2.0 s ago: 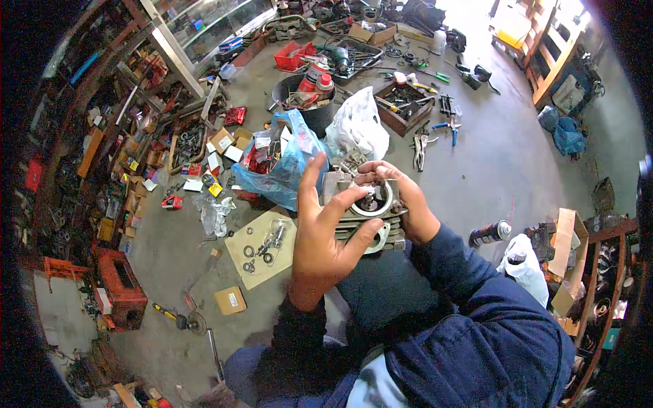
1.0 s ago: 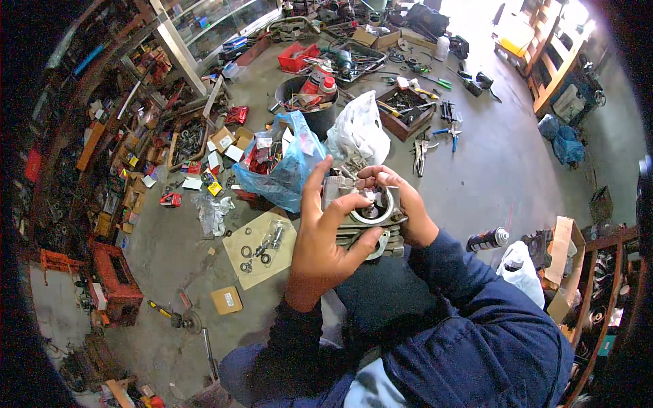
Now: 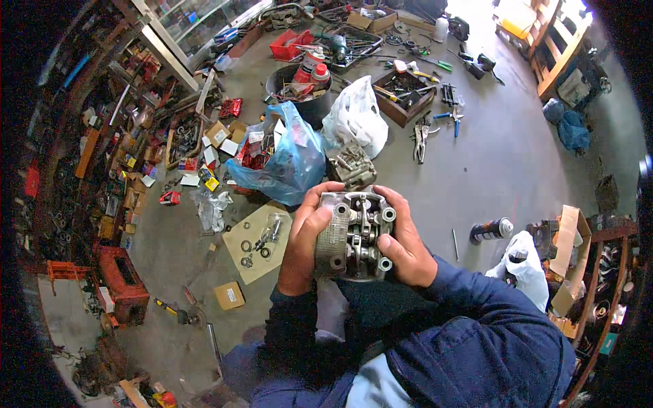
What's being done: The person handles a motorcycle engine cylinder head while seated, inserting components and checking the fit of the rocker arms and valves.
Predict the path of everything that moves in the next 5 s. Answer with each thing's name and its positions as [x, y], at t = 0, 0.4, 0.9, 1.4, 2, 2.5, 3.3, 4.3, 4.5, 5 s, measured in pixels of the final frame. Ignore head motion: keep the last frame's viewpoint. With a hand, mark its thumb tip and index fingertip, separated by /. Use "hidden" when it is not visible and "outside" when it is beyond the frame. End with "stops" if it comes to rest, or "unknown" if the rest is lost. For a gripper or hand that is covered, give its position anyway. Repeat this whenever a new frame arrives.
metal motorcycle cylinder head: [354, 235] [347, 242] [346, 243] [352, 249] [327, 261] [320, 268] [328, 270] [334, 263] stops
left hand: [323, 211]/[337, 186] [318, 230]/[338, 182] [323, 227]/[341, 196] [333, 244]/[336, 212] [297, 256]/[302, 232] [305, 238]/[299, 231] [312, 239]/[307, 230] [307, 248]/[319, 223] [290, 247]/[313, 231] [328, 291]/[270, 228]

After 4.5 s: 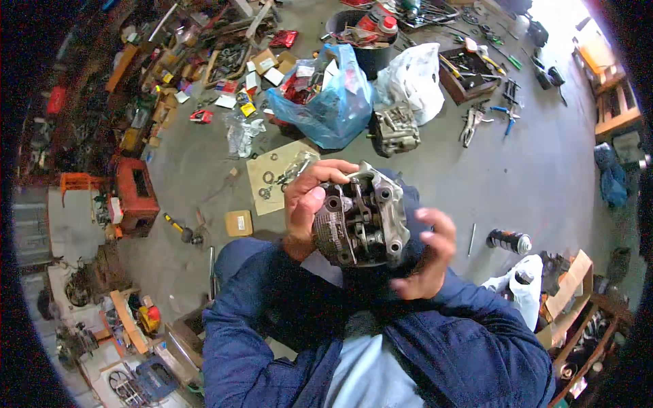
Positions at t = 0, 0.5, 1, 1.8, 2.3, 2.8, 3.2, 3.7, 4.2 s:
metal motorcycle cylinder head: [360, 218] [363, 223] [323, 236] [338, 226] [330, 224] [344, 214] [374, 204] [377, 196] [372, 194]
long steel bolt with rocker shaft: hidden hidden [415, 249] [372, 256] [368, 249] [371, 238] [432, 225] [448, 210] [440, 213]
left hand: [319, 193]/[346, 183] [345, 251]/[303, 169] [289, 240]/[283, 212] [326, 264]/[314, 236] [327, 270]/[304, 233] [342, 269]/[325, 216] [374, 261]/[353, 182] [380, 250]/[363, 178] [376, 246]/[363, 180]
right hand: [390, 277]/[418, 220] [391, 186]/[363, 161] [439, 242]/[438, 238] [404, 270]/[404, 256] [400, 263]/[399, 256] [395, 250]/[392, 239] [442, 228]/[431, 212] [463, 208]/[457, 222] [465, 200]/[458, 230]

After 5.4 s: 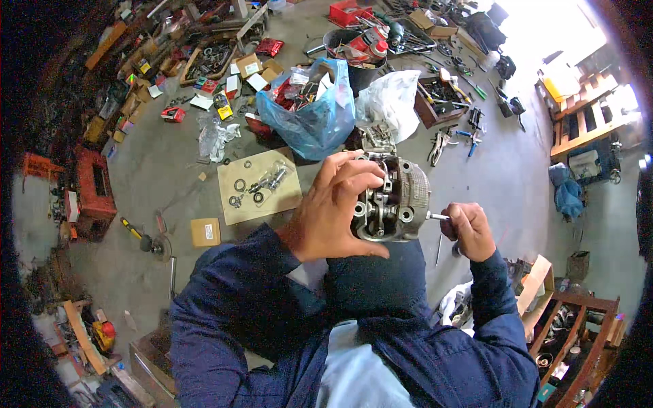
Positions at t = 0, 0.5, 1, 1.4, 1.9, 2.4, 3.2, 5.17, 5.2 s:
metal motorcycle cylinder head: [388, 199] [399, 200] [394, 199] [391, 196] [390, 204] [390, 193] [382, 179] [396, 210] [396, 209]
long steel bolt with rocker shaft: [439, 216] hidden hidden hidden [448, 210] [444, 200] [435, 176] hidden hidden
left hand: [382, 251]/[382, 178] [400, 254]/[400, 203] [403, 249]/[402, 206] [401, 244]/[394, 195] [379, 254]/[388, 164] [376, 238]/[368, 139] [370, 197]/[366, 131] [368, 249]/[391, 224] [368, 250]/[388, 228]
right hand: [455, 207]/[456, 230] [423, 239]/[430, 212] [441, 224]/[438, 222] [438, 212]/[445, 204] [457, 209]/[455, 214] [452, 199]/[448, 204] [448, 168]/[446, 171] [419, 235]/[408, 210] [418, 234]/[406, 210]

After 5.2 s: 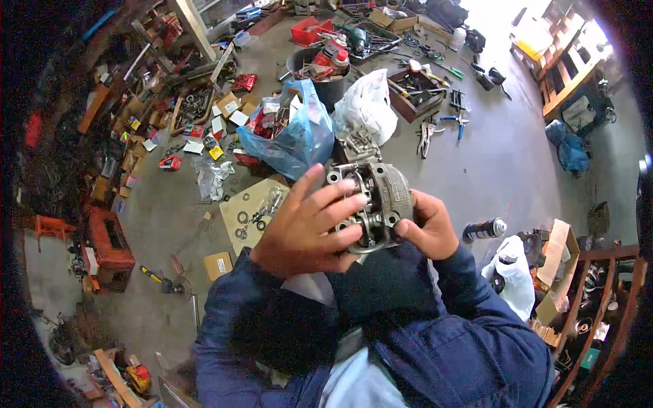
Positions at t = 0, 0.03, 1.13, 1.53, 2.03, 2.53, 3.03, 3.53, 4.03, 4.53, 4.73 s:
metal motorcycle cylinder head: [367, 207] [368, 206] [367, 207] [364, 209] [367, 208] [379, 221] [381, 179] [371, 209] stops
left hand: [352, 251]/[358, 221] [351, 252]/[358, 226] [350, 255]/[355, 237] [348, 252]/[353, 241] [358, 262]/[352, 235] [383, 361]/[340, 142] [330, 314]/[349, 225] [364, 251]/[361, 188] [353, 229]/[352, 199] [351, 227]/[350, 195] [351, 227]/[350, 194]
right hand: [396, 226]/[384, 205] [394, 226]/[383, 205] [391, 242]/[399, 203] [410, 180]/[409, 180] [386, 222]/[389, 215] [402, 173]/[406, 160] [417, 172]/[411, 156] [414, 177]/[409, 160] [413, 182]/[409, 163] stops

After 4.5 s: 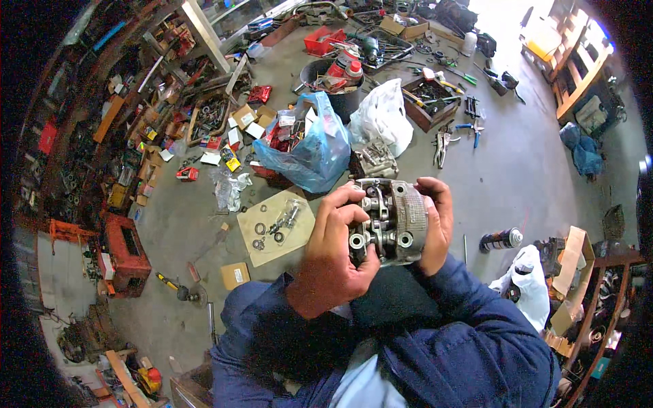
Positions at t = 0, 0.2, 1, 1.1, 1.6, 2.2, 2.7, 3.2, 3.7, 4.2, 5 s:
left hand: [366, 245]/[364, 214] [366, 244]/[364, 213] [368, 251]/[362, 214] [366, 250]/[361, 213] [367, 257]/[351, 203] [358, 218]/[366, 191] [359, 218]/[370, 198] [365, 226]/[373, 195] [364, 236]/[366, 197] [362, 233]/[363, 177] [372, 219]/[361, 163]
right hand: [426, 199]/[419, 181] [426, 199]/[420, 182] [424, 204]/[418, 186] [423, 204]/[418, 186] [422, 208]/[418, 188] [419, 208]/[414, 189] [421, 207]/[414, 189] [427, 209]/[416, 190] [426, 215]/[417, 194] [424, 211]/[416, 191] [434, 200]/[429, 177]

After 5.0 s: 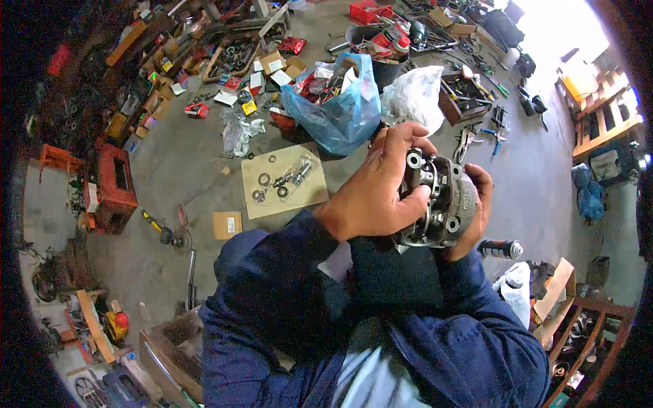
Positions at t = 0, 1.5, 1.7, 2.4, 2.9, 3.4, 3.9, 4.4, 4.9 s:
metal motorcycle cylinder head: [436, 201] [417, 198] [417, 198] [415, 203] [417, 202] [416, 201] [416, 200] [416, 201] [430, 200]
left hand: [414, 189]/[420, 128] [411, 199]/[415, 140] [408, 201]/[411, 142] [408, 216]/[413, 177] [416, 211]/[413, 167] [406, 219]/[403, 177] [408, 217]/[402, 180] [411, 214]/[417, 170] [421, 197]/[416, 140]
right hand: [471, 188]/[468, 165] [453, 187]/[454, 167] [452, 188]/[454, 168] [452, 186]/[454, 167] [452, 186]/[454, 167] [454, 184]/[454, 168] [452, 185]/[453, 168] [452, 185]/[453, 169] [476, 193]/[464, 174]

